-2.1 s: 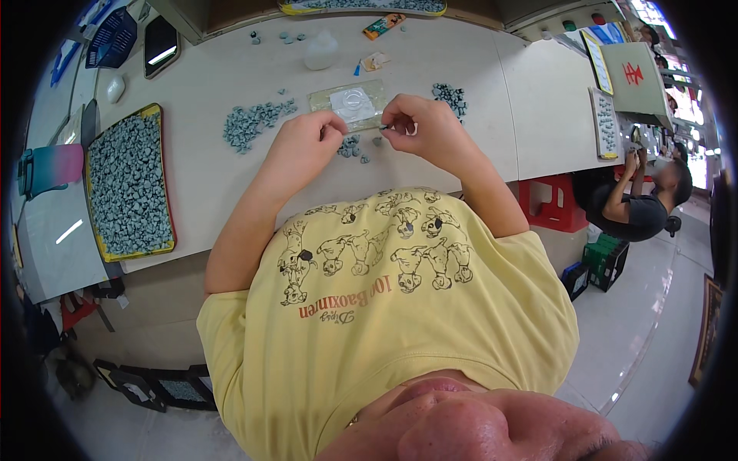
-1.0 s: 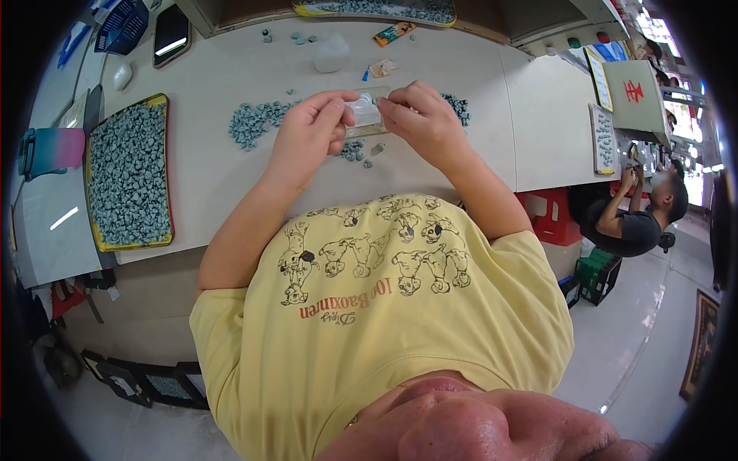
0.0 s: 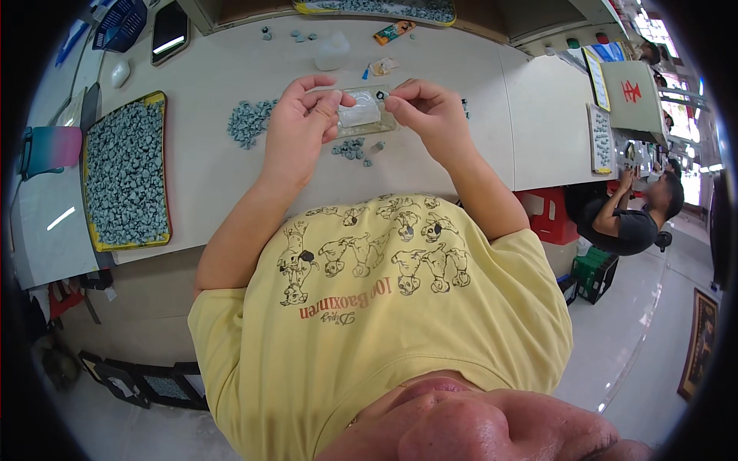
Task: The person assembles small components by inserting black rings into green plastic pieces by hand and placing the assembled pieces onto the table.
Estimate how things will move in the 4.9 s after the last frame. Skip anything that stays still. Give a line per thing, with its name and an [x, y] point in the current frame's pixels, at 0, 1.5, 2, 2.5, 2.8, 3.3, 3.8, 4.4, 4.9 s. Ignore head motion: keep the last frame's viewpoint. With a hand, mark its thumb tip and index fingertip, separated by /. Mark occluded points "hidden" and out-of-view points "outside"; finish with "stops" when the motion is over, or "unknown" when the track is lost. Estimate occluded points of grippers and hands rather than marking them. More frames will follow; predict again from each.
green plastic piece with black ring: [381, 95] [354, 104] [350, 106] hidden hidden hidden hidden hidden hidden
left hand: [335, 91]/[344, 86] [343, 94]/[349, 117] [343, 101]/[342, 117] [370, 122]/[361, 138] [371, 127]/[367, 141] [377, 121]/[391, 128] [379, 105]/[385, 119] [379, 107]/[385, 121] [377, 111]/[381, 116]
right hand: [389, 104]/[388, 101] [373, 117]/[366, 107] [358, 111]/[358, 106] [418, 103]/[412, 94] [446, 118]/[441, 109] [416, 116]/[406, 101] [398, 120]/[396, 108] stops

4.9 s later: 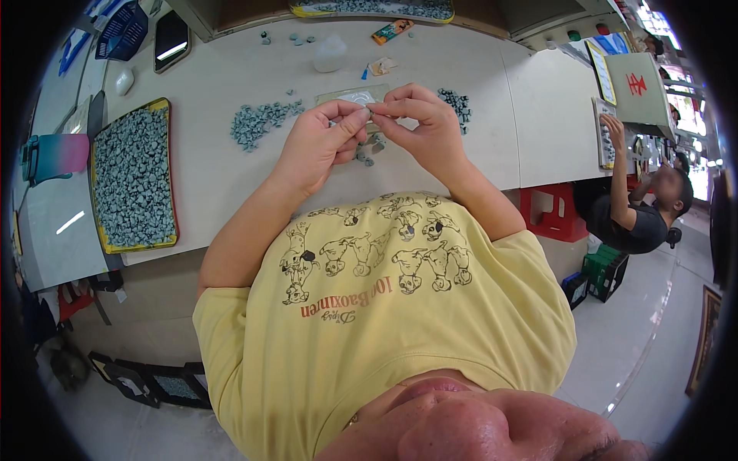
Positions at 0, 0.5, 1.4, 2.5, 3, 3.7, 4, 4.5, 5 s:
green plastic piece with black ring: [368, 108] [373, 120] [364, 100] [385, 91] [369, 97] [343, 111] [341, 115] [346, 112] hidden
left hand: [361, 112]/[366, 116] [363, 116]/[369, 123] [323, 98]/[333, 98] [332, 97]/[349, 99] [333, 96]/[340, 111] [334, 98]/[336, 124] [330, 100]/[338, 124] [334, 104]/[341, 123] [371, 137]/[358, 149]
right hand: [381, 118]/[375, 106] [387, 128]/[379, 117] [385, 116]/[371, 105] [397, 92]/[396, 101] [380, 105]/[379, 96] [359, 117]/[357, 115] [351, 125]/[348, 121] [357, 120]/[354, 108] [438, 120]/[434, 114]

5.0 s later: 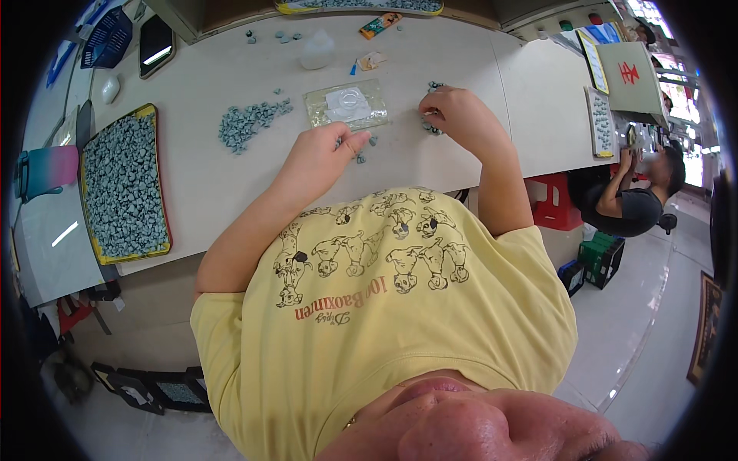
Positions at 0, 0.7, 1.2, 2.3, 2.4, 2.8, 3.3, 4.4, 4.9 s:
green plastic piece with black ring: hidden [359, 110] [359, 119] [357, 90] [360, 89] [361, 88] [341, 96] [329, 110] hidden
left hand: [363, 135]/[350, 147] [348, 106]/[360, 115] [350, 114]/[355, 121] [315, 94]/[329, 94] [318, 95]/[332, 92] [320, 96]/[329, 93] [323, 97]/[325, 119] [320, 104]/[320, 117] [352, 126]/[340, 139]
right hand: [432, 115]/[428, 108] [375, 114]/[371, 101] [372, 125]/[369, 116] [366, 100]/[366, 93] [370, 95]/[368, 94] [371, 93]/[368, 94] [355, 104]/[353, 97] [338, 117]/[336, 109] [394, 148]/[389, 133]

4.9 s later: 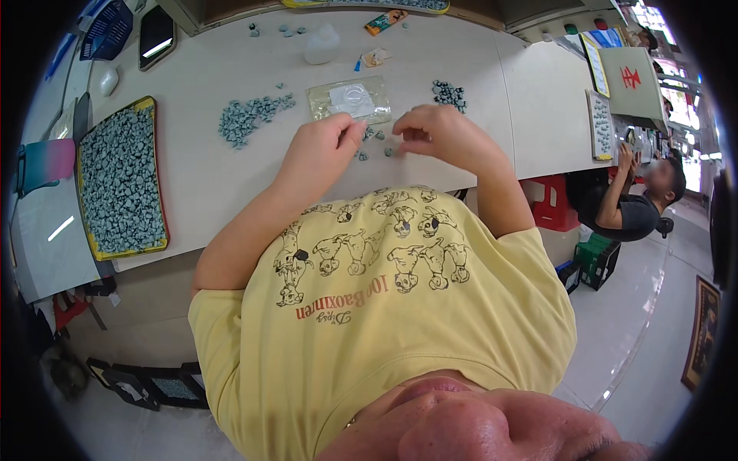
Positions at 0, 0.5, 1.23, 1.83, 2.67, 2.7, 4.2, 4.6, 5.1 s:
green plastic piece with black ring: hidden hidden [402, 103] [432, 99] [377, 90] [374, 91] [349, 102] [353, 100] hidden
left hand: [364, 123]/[350, 135] [372, 113]/[377, 128] [384, 114]/[397, 125] [420, 93]/[428, 105] [341, 86]/[345, 77] [340, 86]/[345, 76] [338, 93]/[343, 116] [342, 91]/[349, 114] [365, 124]/[358, 138]
right hand: [405, 147]/[399, 131] [444, 118]/[441, 109] [410, 113]/[405, 95] [443, 114]/[452, 98] [397, 110]/[386, 95] [395, 111]/[384, 95] [362, 111]/[363, 107] [364, 111]/[366, 105] [450, 99]/[443, 92]

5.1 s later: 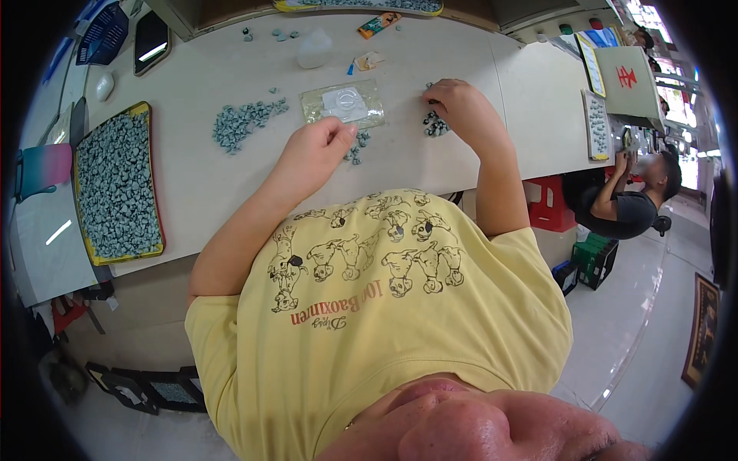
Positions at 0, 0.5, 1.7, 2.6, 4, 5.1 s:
green plastic piece with black ring: hidden [412, 98] [353, 100] [351, 97] [312, 129] [341, 134]
left hand: [352, 133]/[345, 147] [337, 111]/[350, 111] [318, 102]/[336, 107] [317, 100]/[326, 114] [300, 106]/[310, 140] [336, 109]/[346, 131]
right hand: [438, 103]/[430, 96] [414, 108]/[406, 92] [375, 116]/[361, 103] [362, 102]/[360, 104] [321, 135]/[321, 133] [344, 143]/[344, 125]

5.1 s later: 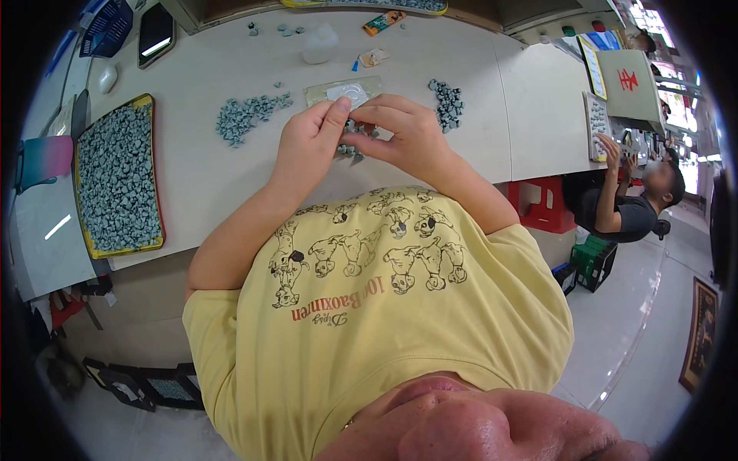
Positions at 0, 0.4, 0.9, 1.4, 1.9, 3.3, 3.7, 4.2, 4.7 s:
left hand: [347, 100]/[356, 122] [341, 98]/[351, 129] [342, 104]/[347, 131] [366, 128]/[360, 140] [359, 135]/[356, 141] [338, 105]/[347, 102] [310, 91]/[324, 96] [327, 91]/[339, 81] [320, 84]/[331, 99]
right hand: [353, 134]/[355, 116] [356, 132]/[351, 112] [362, 124]/[356, 104] [395, 115]/[387, 99] [436, 119]/[429, 111] [379, 110]/[376, 100] [376, 114]/[361, 101] [382, 92]/[379, 91] [378, 96]/[376, 91]

